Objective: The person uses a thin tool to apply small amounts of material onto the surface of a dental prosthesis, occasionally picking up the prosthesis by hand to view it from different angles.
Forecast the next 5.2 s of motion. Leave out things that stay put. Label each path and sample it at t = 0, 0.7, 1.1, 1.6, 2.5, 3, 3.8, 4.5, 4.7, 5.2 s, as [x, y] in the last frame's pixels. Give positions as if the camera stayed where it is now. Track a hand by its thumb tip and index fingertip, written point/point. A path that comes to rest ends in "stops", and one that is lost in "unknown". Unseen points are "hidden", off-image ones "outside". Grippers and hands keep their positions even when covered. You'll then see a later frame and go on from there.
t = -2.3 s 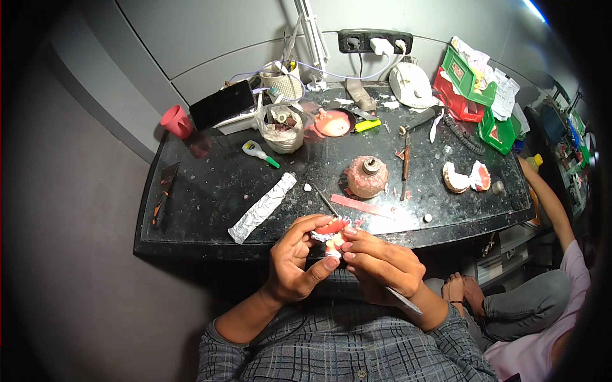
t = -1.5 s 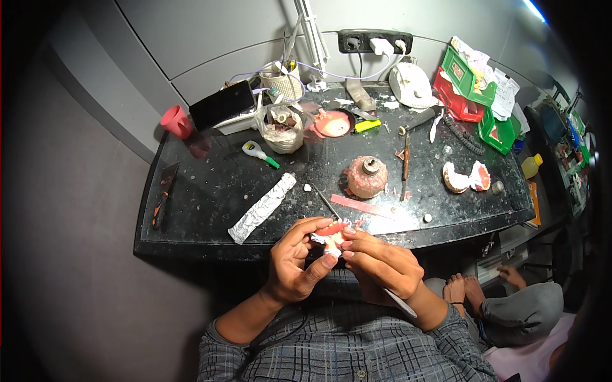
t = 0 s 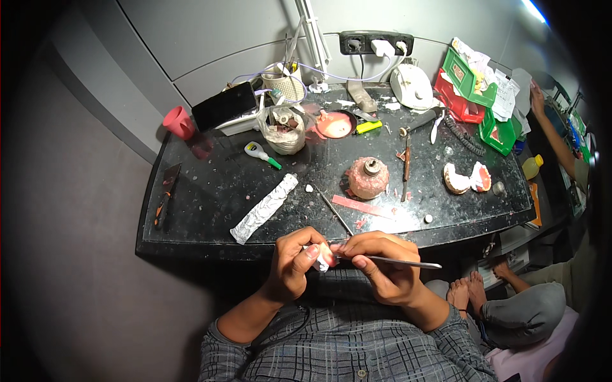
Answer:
pink denture on foil-covered cast: [324, 256] [318, 262] [318, 260] [317, 263] [316, 262] [324, 245] [323, 250] [324, 251] [324, 251] [319, 269]
flat metal carving knife: [390, 261] [381, 260] [380, 261] [379, 259] [380, 253] [408, 264] [385, 291] [385, 288] [385, 287] [387, 274]
left hand: [314, 249]/[327, 252] [316, 254]/[315, 261] [313, 252]/[313, 262] [311, 249]/[314, 265] [303, 242]/[316, 268] [307, 251]/[334, 235] [318, 251]/[340, 242] [314, 242]/[336, 251] [314, 241]/[335, 252] [310, 238]/[320, 278]
right hand: [352, 257]/[351, 252] [343, 264]/[339, 255] [341, 264]/[336, 256] [342, 265]/[337, 257] [346, 260]/[341, 255] [365, 253]/[368, 240] [342, 266]/[343, 255] [344, 264]/[344, 254] [345, 263]/[344, 254] [349, 269]/[348, 262]

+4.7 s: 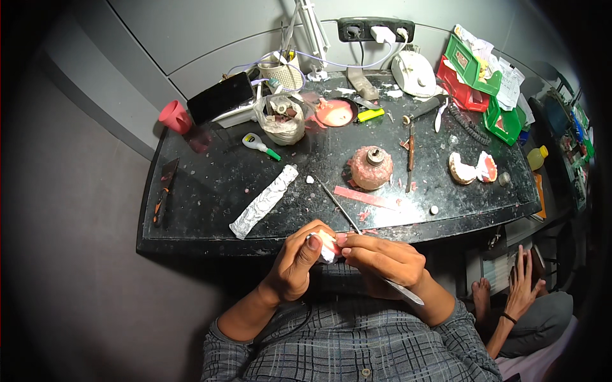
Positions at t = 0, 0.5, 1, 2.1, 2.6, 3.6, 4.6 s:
pink denture on foil-covered cast: [326, 245] [322, 263] [319, 265] [332, 247] [331, 246] [330, 244] [336, 241]
flat metal carving knife: [390, 283] [393, 269] [390, 263] [395, 285] [392, 285] [388, 284] [425, 257]
left hand: [316, 235]/[338, 246] [312, 232]/[323, 273] [312, 231]/[325, 271] [325, 262]/[343, 223] [324, 259]/[341, 223] [325, 257]/[339, 223] [332, 268]/[335, 216]
right hand: [348, 258]/[348, 249] [353, 264]/[352, 257] [350, 267]/[347, 262] [356, 264]/[354, 253] [355, 261]/[351, 250] [352, 258]/[350, 246] [389, 239]/[389, 231]

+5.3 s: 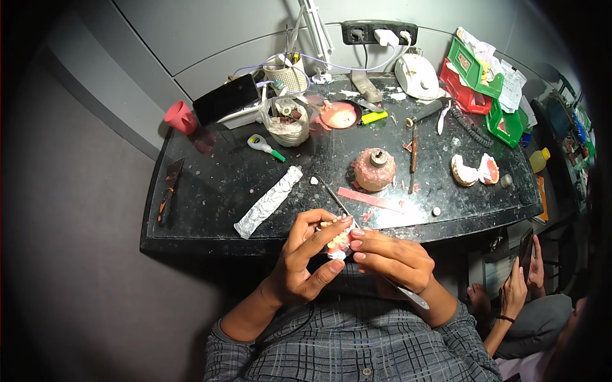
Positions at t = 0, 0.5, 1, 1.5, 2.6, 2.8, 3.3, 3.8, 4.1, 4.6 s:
pink denture on foil-covered cast: [338, 242] [340, 240] [329, 232] [311, 232] [324, 268] [326, 283] [333, 268] [346, 240] [335, 234] [324, 243]
flat metal carving knife: [398, 286] [430, 270] [430, 262] [419, 254] [379, 261] [369, 277] [376, 272] [391, 252] [387, 252] [402, 260]
left hand: [341, 265]/[346, 221] [334, 261]/[345, 224] [301, 230]/[332, 212] [286, 208]/[318, 204] [316, 261]/[348, 218] [313, 282]/[349, 223] [304, 265]/[357, 223] [332, 273]/[343, 218] [319, 256]/[333, 216] [271, 222]/[335, 228]
right hand: [356, 265]/[358, 253] [389, 258]/[390, 243] [398, 242]/[397, 227] [388, 240]/[389, 229] [350, 269]/[352, 243] [343, 286]/[340, 259] [345, 275]/[352, 249] [358, 254]/[371, 228] [350, 254]/[360, 231] [370, 256]/[366, 227]

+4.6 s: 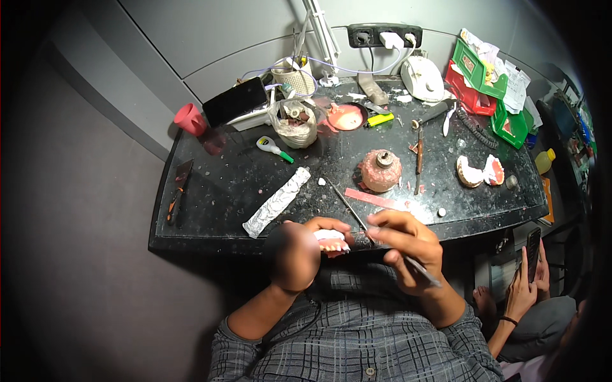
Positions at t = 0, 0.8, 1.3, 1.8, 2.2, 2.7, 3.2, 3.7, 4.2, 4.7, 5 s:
pink denture on foil-covered cast: [331, 242] [332, 260] [330, 260] [329, 262] [325, 261] [325, 263] [328, 257] [327, 255] [326, 255] stops
flat metal carving knife: [407, 259] [391, 283] [394, 290] [397, 295] [395, 302] [397, 308] [399, 288] [390, 288] [388, 292] stops
left hand: [280, 221]/[343, 228] [296, 231]/[349, 251] [289, 229]/[349, 251] [293, 228]/[348, 255] [294, 226]/[344, 255] [297, 224]/[343, 256] [304, 223]/[343, 250] [307, 226]/[344, 253] [304, 228]/[346, 249] [300, 226]/[343, 250] [299, 225]/[341, 250]
right hand: [376, 255]/[372, 226] [350, 282]/[350, 264] [353, 278]/[353, 266] [355, 281]/[355, 271] [352, 280]/[355, 272] [355, 283]/[357, 275] [357, 275]/[359, 266] [349, 279]/[352, 265] stops

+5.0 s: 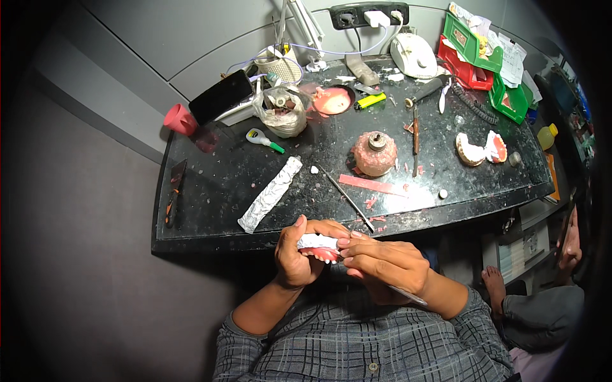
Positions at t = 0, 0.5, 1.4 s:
flat metal carving knife: [390, 286] [392, 292] [393, 271]

